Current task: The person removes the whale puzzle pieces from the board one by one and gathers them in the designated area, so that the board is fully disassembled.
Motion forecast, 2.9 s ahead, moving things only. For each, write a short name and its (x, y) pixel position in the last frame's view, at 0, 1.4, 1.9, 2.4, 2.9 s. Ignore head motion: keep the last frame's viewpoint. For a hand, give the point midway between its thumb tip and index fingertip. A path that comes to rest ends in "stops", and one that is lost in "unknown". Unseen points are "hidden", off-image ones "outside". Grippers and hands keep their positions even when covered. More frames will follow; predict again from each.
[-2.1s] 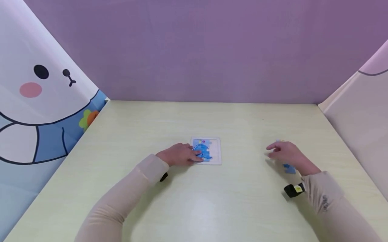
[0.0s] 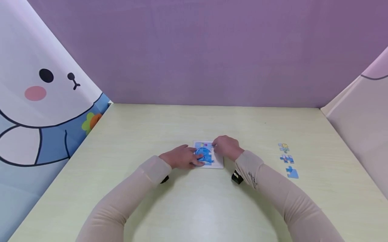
lavender puzzle piece with pink spot: (207, 145) (211, 146) (227, 145) (244, 141) (263, 139)

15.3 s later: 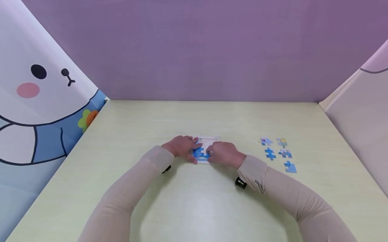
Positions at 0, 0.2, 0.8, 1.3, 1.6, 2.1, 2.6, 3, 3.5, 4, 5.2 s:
two-tone blue edge puzzle piece: (204, 157) (204, 157) (204, 157) (204, 156) (205, 157) (212, 156) (221, 157) (226, 157) (236, 159) (254, 162) (274, 170)

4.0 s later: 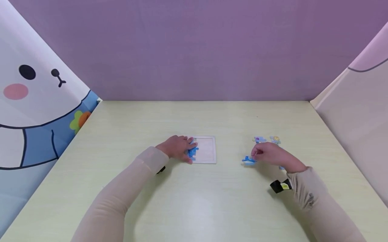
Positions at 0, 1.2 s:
two-tone blue edge puzzle piece: (249, 160) (269, 168)
right hand: (252, 158) (271, 165)

